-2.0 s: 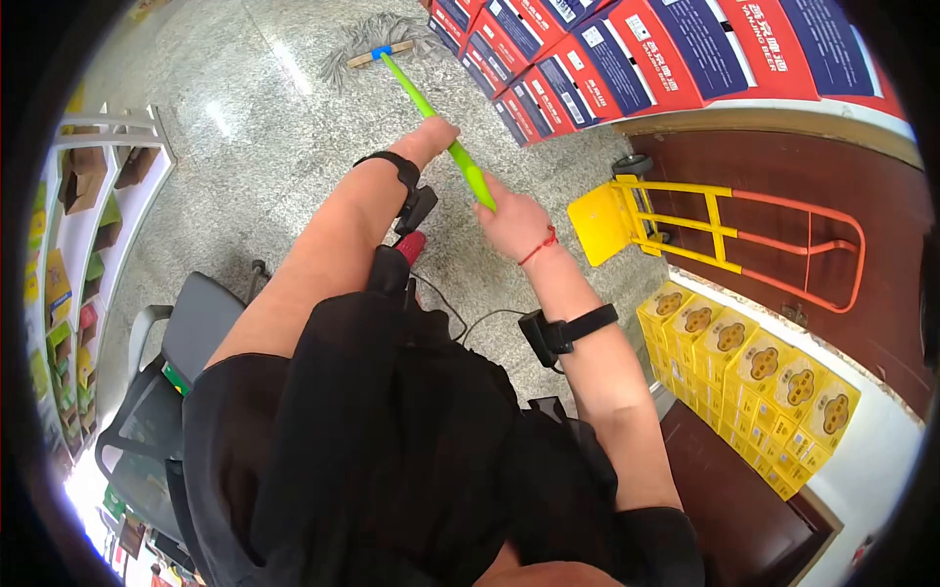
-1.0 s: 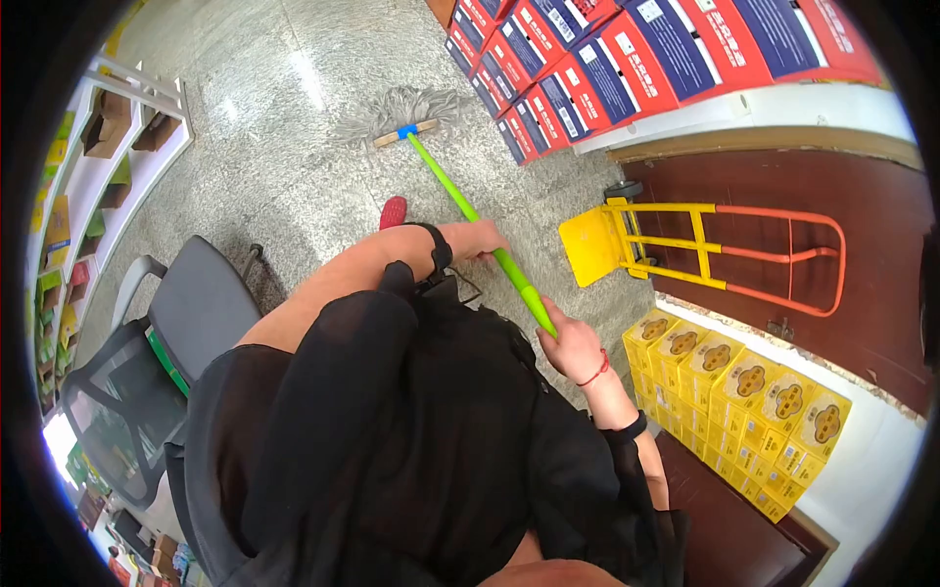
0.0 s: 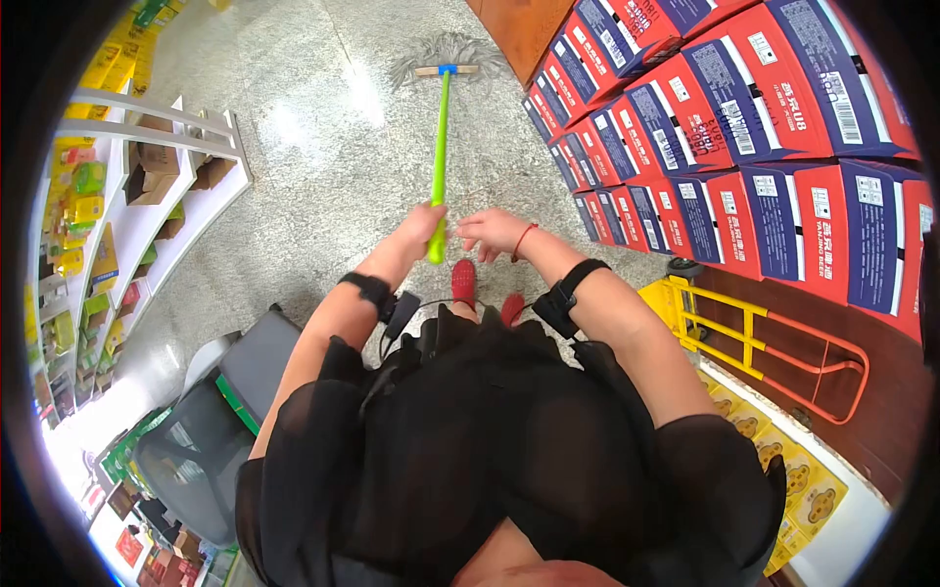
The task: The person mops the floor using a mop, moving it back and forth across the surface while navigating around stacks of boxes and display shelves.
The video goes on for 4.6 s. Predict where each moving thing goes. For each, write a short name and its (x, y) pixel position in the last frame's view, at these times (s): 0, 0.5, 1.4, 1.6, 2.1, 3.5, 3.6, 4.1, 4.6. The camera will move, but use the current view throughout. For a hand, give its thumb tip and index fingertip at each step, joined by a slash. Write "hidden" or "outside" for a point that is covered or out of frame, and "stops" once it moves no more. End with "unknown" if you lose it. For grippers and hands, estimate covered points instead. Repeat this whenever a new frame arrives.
string mop with green handle: (442, 135) (422, 172) (452, 53) (428, 106) (381, 259) (324, 146) (315, 185) (306, 278) (246, 162)
left hand: (447, 206)/(448, 211) (379, 304)/(379, 294) (446, 113)/(445, 118) (409, 203)/(409, 203) (387, 411)/(382, 395) (312, 245)/(318, 241) (312, 300)/(317, 292) (339, 417)/(339, 402) (245, 225)/(253, 223)
right hand: (459, 230)/(460, 221) (416, 215)/(432, 229) (423, 101)/(431, 109) (404, 172)/(414, 177) (374, 346)/(389, 343) (324, 206)/(339, 212) (317, 246)/(336, 252) (319, 346)/(342, 343) (257, 212)/(270, 212)

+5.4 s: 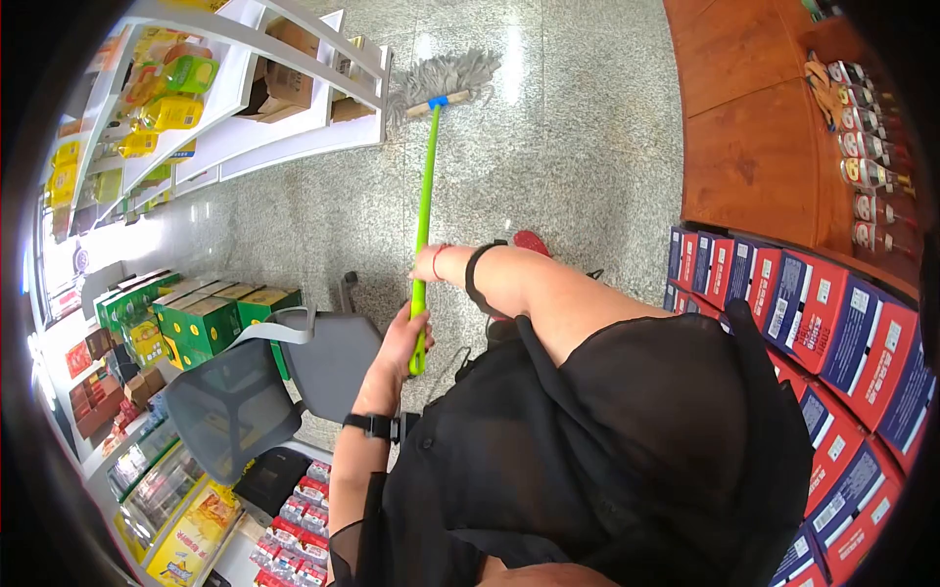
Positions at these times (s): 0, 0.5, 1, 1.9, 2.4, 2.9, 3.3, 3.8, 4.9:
string mop with green handle: (427, 191) (420, 305) (456, 172) (481, 96) (455, 184) (562, 72) (660, 11) (614, 21) outside
left hand: (429, 315)/(428, 315) (404, 433)/(402, 412) (427, 289)/(428, 282) (451, 193)/(449, 187) (372, 307)/(379, 284) (504, 138)/(501, 137) (645, 27)/(635, 32) (557, 53)/(552, 56) outside
right hand: (410, 281)/(424, 268) (408, 372)/(431, 369) (417, 228)/(438, 239) (441, 167)/(452, 160) (405, 253)/(417, 248) (499, 102)/(520, 120) (620, 25)/(623, 38) (561, 44)/(563, 63) outside/(565, 6)

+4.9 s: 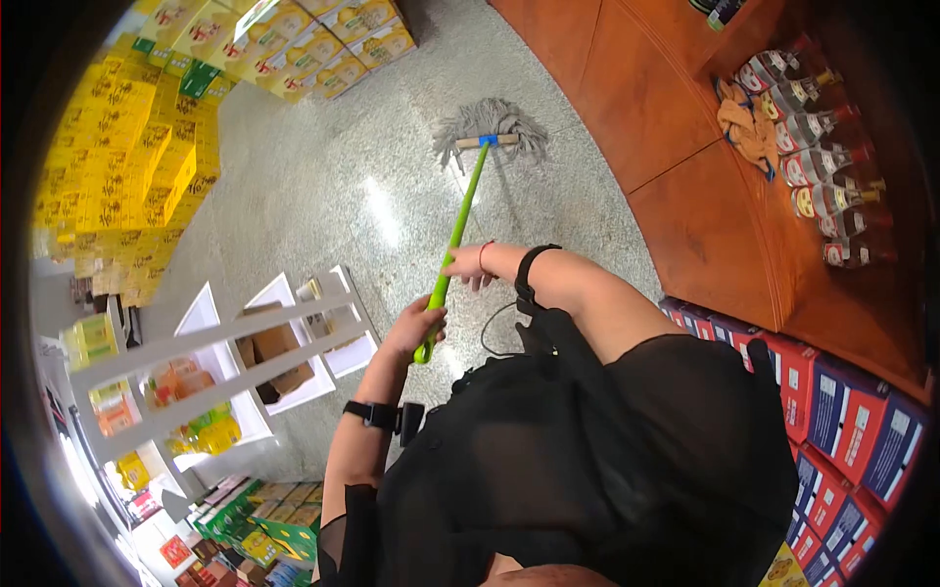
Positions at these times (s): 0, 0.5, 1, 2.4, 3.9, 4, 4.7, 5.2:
string mop with green handle: (461, 219) (472, 114) (417, 226) (427, 22) (312, 173) (311, 132) (310, 103) (340, 226)
left hand: (445, 312)/(446, 308) (462, 166)/(462, 173) (396, 329)/(401, 322) (419, 45)/(422, 54) (302, 237)/(309, 235) (303, 178)/(308, 179) (309, 136)/(313, 139) (359, 302)/(366, 295)
right hand: (444, 276)/(454, 276) (452, 152)/(462, 156) (403, 290)/(415, 294) (417, 48)/(426, 56) (309, 211)/(329, 223) (311, 163)/(330, 173) (317, 134)/(330, 142) (360, 280)/(379, 284)

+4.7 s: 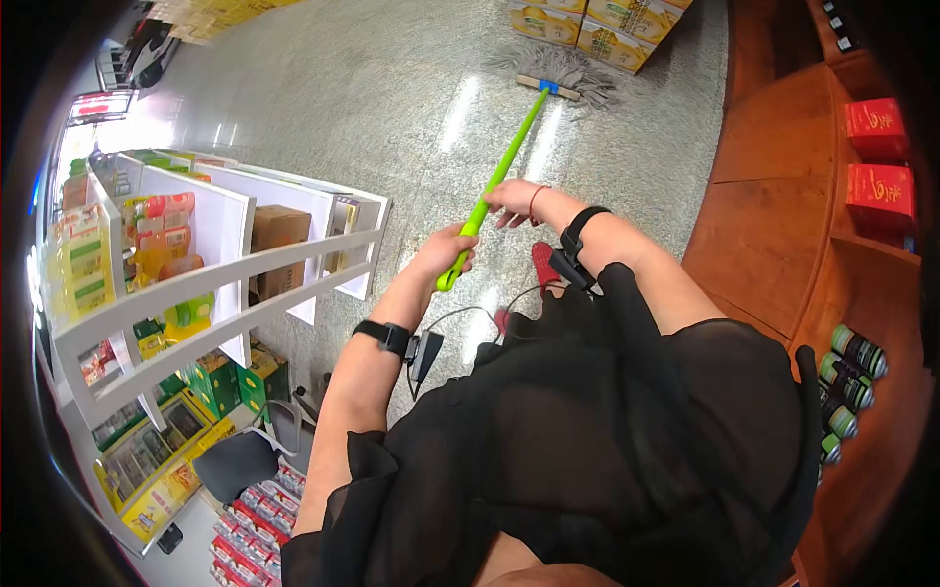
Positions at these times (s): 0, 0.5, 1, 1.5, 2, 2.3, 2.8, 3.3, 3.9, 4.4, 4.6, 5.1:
string mop with green handle: (510, 154) (432, 330) (418, 341) (445, 140) (475, 83) (468, 90) (361, 115) (362, 115) (478, 104) (374, 93) (317, 94) (319, 84)
left hand: (478, 241)/(478, 239) (413, 436)/(418, 422) (408, 444)/(411, 430) (450, 212)/(452, 213) (523, 126)/(523, 140) (509, 101)/(519, 118) (412, 113)/(418, 122) (419, 102)/(427, 113) (556, 81)/(554, 102) (432, 70)/(440, 85) (363, 76)/(374, 87) (366, 64)/(376, 75)
right hand: (484, 196)/(488, 208) (416, 383)/(425, 377) (407, 383)/(417, 380) (444, 188)/(449, 193) (524, 152)/(518, 136) (586, 156)/(559, 120) (456, 104)/(432, 91) (467, 97)/(440, 82) (648, 78)/(614, 57) (473, 45)/(455, 39) (370, 51)/(366, 47) (382, 46)/(381, 42)

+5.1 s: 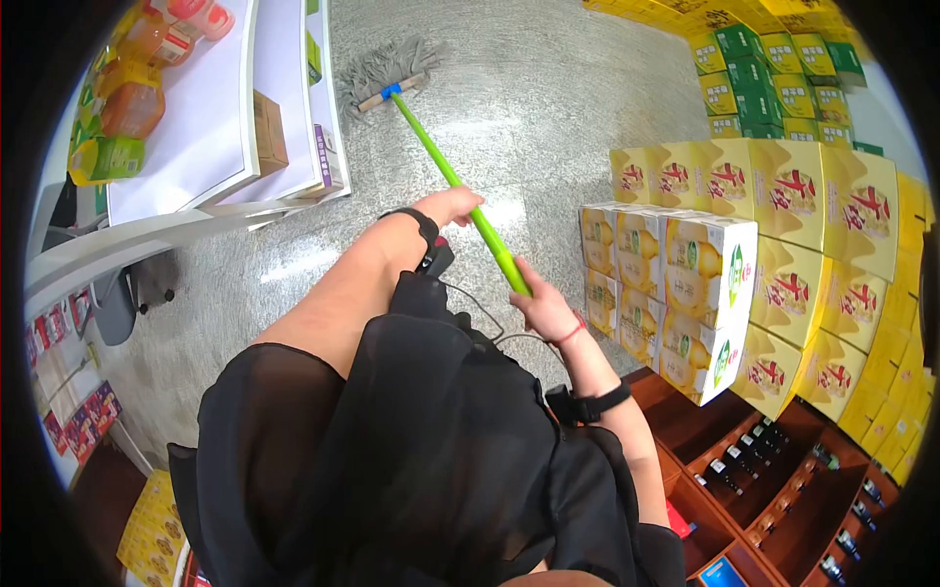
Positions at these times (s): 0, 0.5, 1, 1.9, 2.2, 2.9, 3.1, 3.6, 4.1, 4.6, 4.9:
string mop with green handle: (442, 161) (521, 296) (557, 268) (599, 117) (594, 187) (619, 223) (646, 168) (676, 101) (661, 133) (652, 152) (678, 113)
left hand: (487, 201)/(476, 212) (551, 345)/(532, 333) (579, 318)/(558, 307) (607, 173)/(594, 178) (600, 265)/(581, 262) (614, 282)/(593, 278) (637, 221)/(618, 223) (668, 148)/(651, 149) (653, 197)/(627, 193) (643, 207)/(620, 205) (671, 157)/(650, 157)
right hand: (512, 298)/(519, 263) (554, 449)/(569, 415) (582, 410)/(598, 380) (627, 228)/(637, 206) (596, 336)/(611, 310) (619, 355)/(633, 334) (652, 273)/(659, 261) (673, 165)/(682, 162) (660, 228)/(672, 216) (670, 264)/(679, 249) (707, 189)/(710, 182)

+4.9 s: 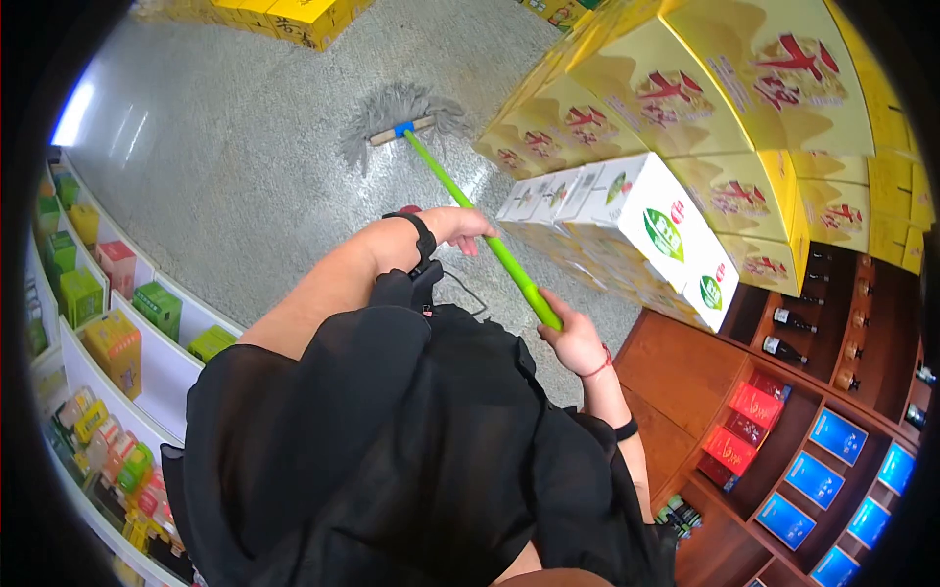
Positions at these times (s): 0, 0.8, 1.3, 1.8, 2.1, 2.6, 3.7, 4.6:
string mop with green handle: (460, 195) (418, 64) (430, 169) (462, 105) (502, 8) outside (455, 81) outside
left hand: (499, 234)/(486, 237) (452, 109)/(445, 124) (469, 240)/(454, 246) (488, 172)/(474, 185) (523, 49)/(518, 59) (533, 17)/(531, 28) (502, 145)/(491, 159) outside
right hand: (541, 327)/(545, 290) (461, 152)/(472, 128) (458, 318)/(476, 282) (473, 219)/(493, 198) (502, 53)/(516, 54) (515, 16)/(523, 17) (509, 195)/(519, 169) outside

